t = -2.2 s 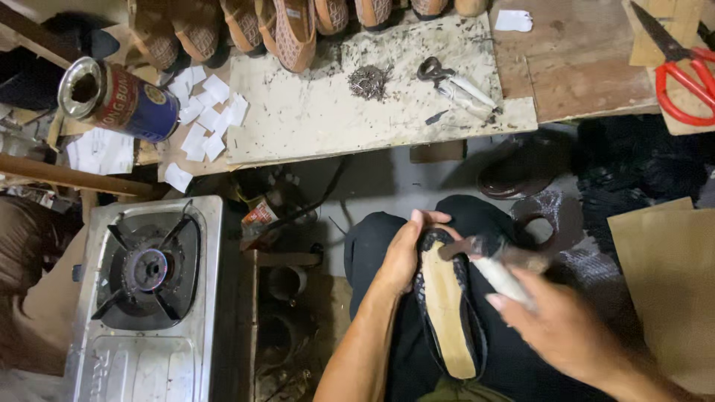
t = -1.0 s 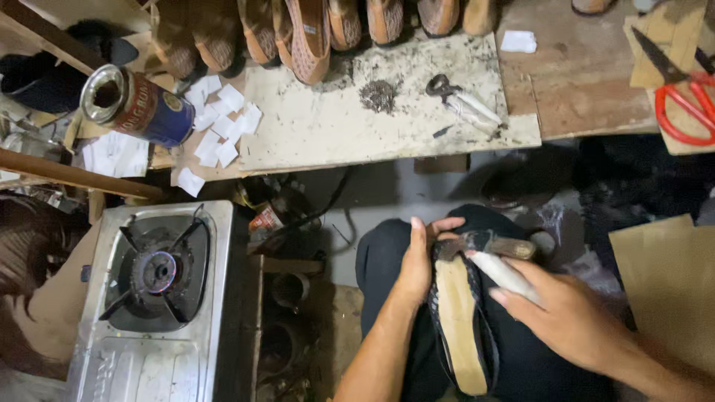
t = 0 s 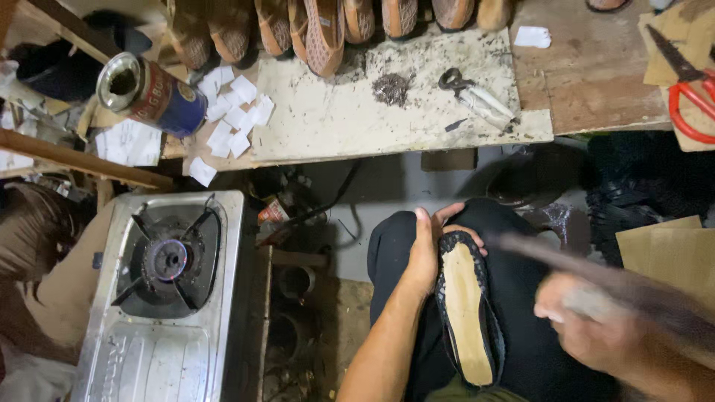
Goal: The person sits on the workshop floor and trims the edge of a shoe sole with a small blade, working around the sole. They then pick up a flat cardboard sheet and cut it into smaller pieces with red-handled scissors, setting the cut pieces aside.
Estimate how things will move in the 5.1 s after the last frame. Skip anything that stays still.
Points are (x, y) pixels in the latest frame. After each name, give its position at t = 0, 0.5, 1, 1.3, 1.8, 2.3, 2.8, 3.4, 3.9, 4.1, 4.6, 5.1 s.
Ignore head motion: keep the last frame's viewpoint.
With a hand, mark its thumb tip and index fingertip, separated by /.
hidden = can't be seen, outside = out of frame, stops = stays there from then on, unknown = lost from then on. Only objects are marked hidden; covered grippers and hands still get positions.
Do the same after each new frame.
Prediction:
black woven shoe on a wooden last: (468, 310) (468, 315) (469, 315) (470, 315) (467, 317) (454, 310) (436, 297) (434, 288) (423, 274) (424, 279) (415, 304) (437, 306)
hammer with white wrapped handle: (598, 301) (509, 260) (608, 276) (621, 309) (548, 276) (582, 80) (561, 94) stops
metal pincers with white wrapped handles: (475, 97) (475, 97) (475, 97) (475, 97) (475, 97) (475, 97) (469, 80) hidden hidden hidden (468, 93) (468, 93)
left hand: (419, 212)/(463, 208) (427, 210)/(469, 210) (434, 210)/(474, 214) (437, 209)/(476, 216) (456, 220)/(478, 217) (454, 225)/(470, 219) (434, 218)/(448, 214) (434, 211)/(448, 208) (420, 201)/(437, 200) (422, 204)/(438, 203) (390, 232)/(406, 219) (351, 236)/(392, 215)
right hand: (550, 292)/(544, 296) (525, 294)/(530, 278) (587, 288)/(579, 272) (605, 323)/(603, 282) (546, 320)/(551, 302) (566, 111)/(586, 89) (458, 94)/(454, 72) (415, 80)/(404, 71) (353, 50)/(340, 38) (354, 52)/(344, 38) (493, 266)/(493, 248) (468, 362)/(477, 310)

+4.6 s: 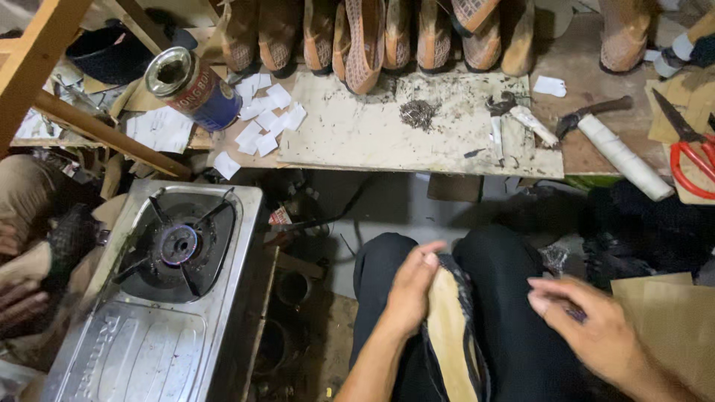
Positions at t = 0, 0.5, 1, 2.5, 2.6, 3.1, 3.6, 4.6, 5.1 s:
black woven shoe on a wooden last: (452, 333) (476, 338) (456, 371) outside outside (495, 386) (497, 384) (431, 341) hidden
metal pincers with white wrapped handles: (512, 121) (512, 121) (512, 121) (512, 121) (512, 121) (512, 121) (507, 162) (424, 245) hidden
left hand: (433, 254)/(448, 243) (402, 252)/(445, 236) (398, 274)/(430, 285) outside/(511, 349) (490, 373)/(475, 322) (498, 361)/(473, 305) (496, 349)/(465, 291) (423, 337)/(408, 290) unknown
right hand: (537, 303)/(535, 285) outside/(511, 348) outside/(486, 387) (532, 383)/(538, 366) (550, 352)/(551, 327) (591, 162)/(600, 144) (560, 149)/(554, 126) (423, 230)/(422, 220) (410, 227)/(406, 219)

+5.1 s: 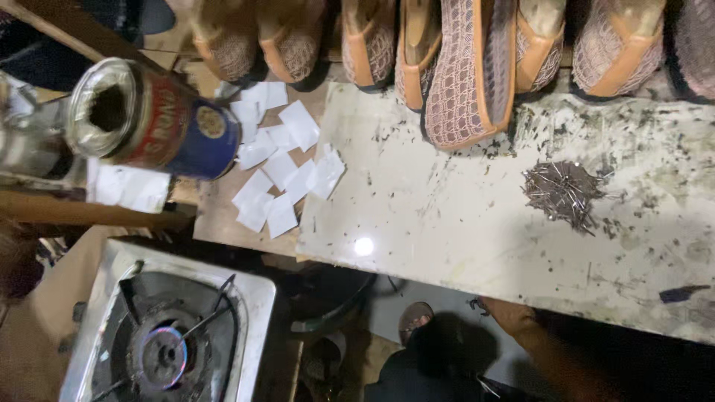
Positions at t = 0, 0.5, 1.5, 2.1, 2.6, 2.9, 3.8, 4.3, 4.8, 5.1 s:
right hand: (485, 312)/(477, 294) (490, 331)/(480, 316) unknown

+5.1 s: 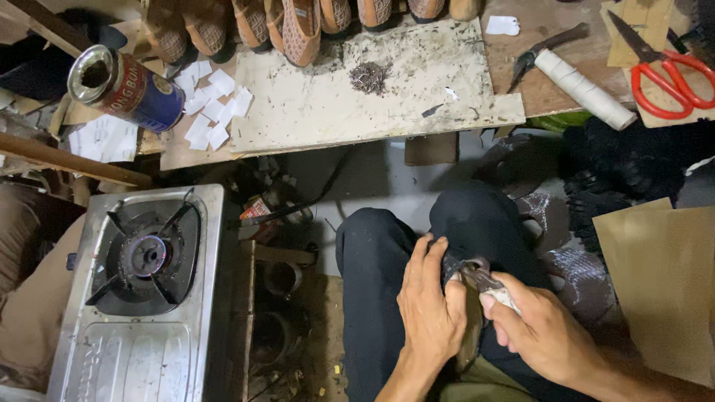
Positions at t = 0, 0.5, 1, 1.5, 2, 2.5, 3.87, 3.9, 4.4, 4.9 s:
black woven shoe on a wooden last: (467, 315) (482, 331) (477, 328) (457, 381) (444, 364) (450, 331) (450, 330) (450, 331) (443, 317) (468, 279)
metal pincers with white wrapped handles: (495, 290) (572, 334) (565, 336) outside (517, 398) (518, 349) (493, 328) (493, 327) (591, 366) (546, 299)
left hand: (451, 280)/(441, 242) (478, 337)/(460, 271) (472, 322)/(468, 287) outside/(438, 347) (415, 373)/(429, 332) (430, 325)/(442, 297) (442, 295)/(439, 278) (441, 295)/(439, 279) (414, 257)/(423, 258) (481, 320)/(434, 255)
right hand: (484, 301)/(478, 295) (560, 347)/(547, 334) (553, 351)/(544, 336) (525, 390)/(515, 366) outside/(495, 392) (522, 376)/(507, 363) (486, 341)/(487, 341) (486, 340)/(487, 339) (525, 339)/(516, 320) (534, 303)/(528, 306)

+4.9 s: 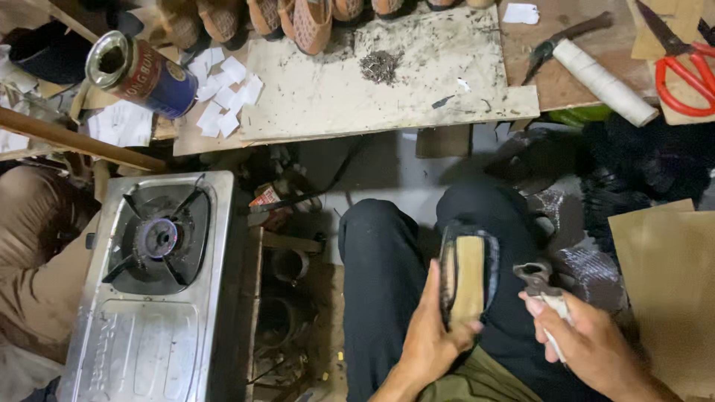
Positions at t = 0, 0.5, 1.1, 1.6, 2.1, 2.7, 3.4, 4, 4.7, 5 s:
black woven shoe on a wooden last: (467, 279) (428, 241) (435, 240) (437, 235) (438, 241) (432, 250) (431, 241) (434, 239) (471, 306) (427, 261)
metal pincers with white wrapped handles: (545, 301) (473, 306) (457, 277) (483, 274) (465, 267) (447, 309) (469, 281) (446, 278) (530, 283) (532, 305)
left hand: (477, 320)/(434, 255) (412, 268)/(405, 231) (413, 275)/(416, 238) (426, 248)/(424, 215) (409, 251)/(408, 224) (402, 302)/(399, 273) (402, 264)/(405, 233) (401, 270)/(405, 231) (471, 273)/(457, 211) (402, 286)/(370, 262)
right hand: (533, 305)/(527, 308) (473, 317)/(472, 318) (468, 293)/(459, 265) (470, 277)/(472, 255) (459, 279)/(468, 287) (451, 326)/(442, 298) (447, 284)/(453, 273) (451, 293)/(468, 288) (528, 298)/(519, 290) (520, 320)/(503, 299)

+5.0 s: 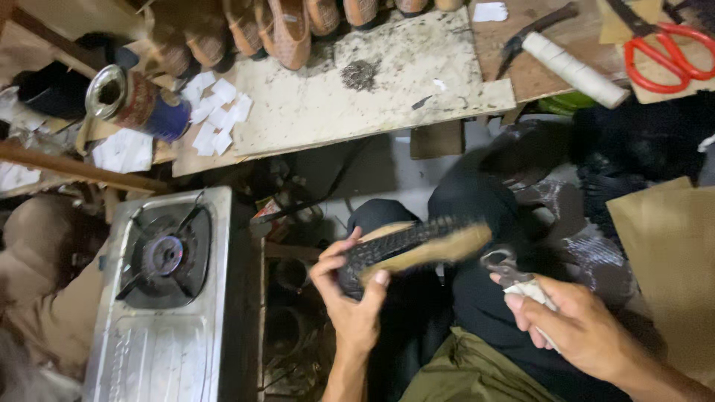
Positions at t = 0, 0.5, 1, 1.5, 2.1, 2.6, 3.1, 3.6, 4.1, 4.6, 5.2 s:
black woven shoe on a wooden last: (413, 250) (413, 232) (411, 232) (424, 227) (432, 223) (430, 223) (443, 213) (437, 216) (413, 218) (410, 224) (458, 260)
metal pincers with white wrapped handles: (523, 287) (425, 284) (428, 278) (447, 274) (462, 250) (469, 253) (482, 249) (481, 225) (453, 222) (497, 219) (562, 217)
left hand: (391, 276)/(359, 255) (391, 283)/(388, 252) (392, 285)/(387, 247) (406, 267)/(401, 232) (405, 262)/(406, 224) (411, 249)/(407, 214) (414, 237)/(412, 204) (411, 234)/(409, 201) (363, 252)/(361, 230) (389, 278)/(360, 231) (440, 315)/(438, 263)
right hand: (512, 302)/(495, 284) (429, 298)/(419, 270) (436, 297)/(428, 264) (447, 283)/(434, 276) (472, 264)/(461, 232) (467, 271)/(460, 243) (459, 251)/(469, 241) (466, 241)/(472, 232) (454, 237)/(465, 232) (490, 234)/(498, 238) (556, 171)/(540, 175)

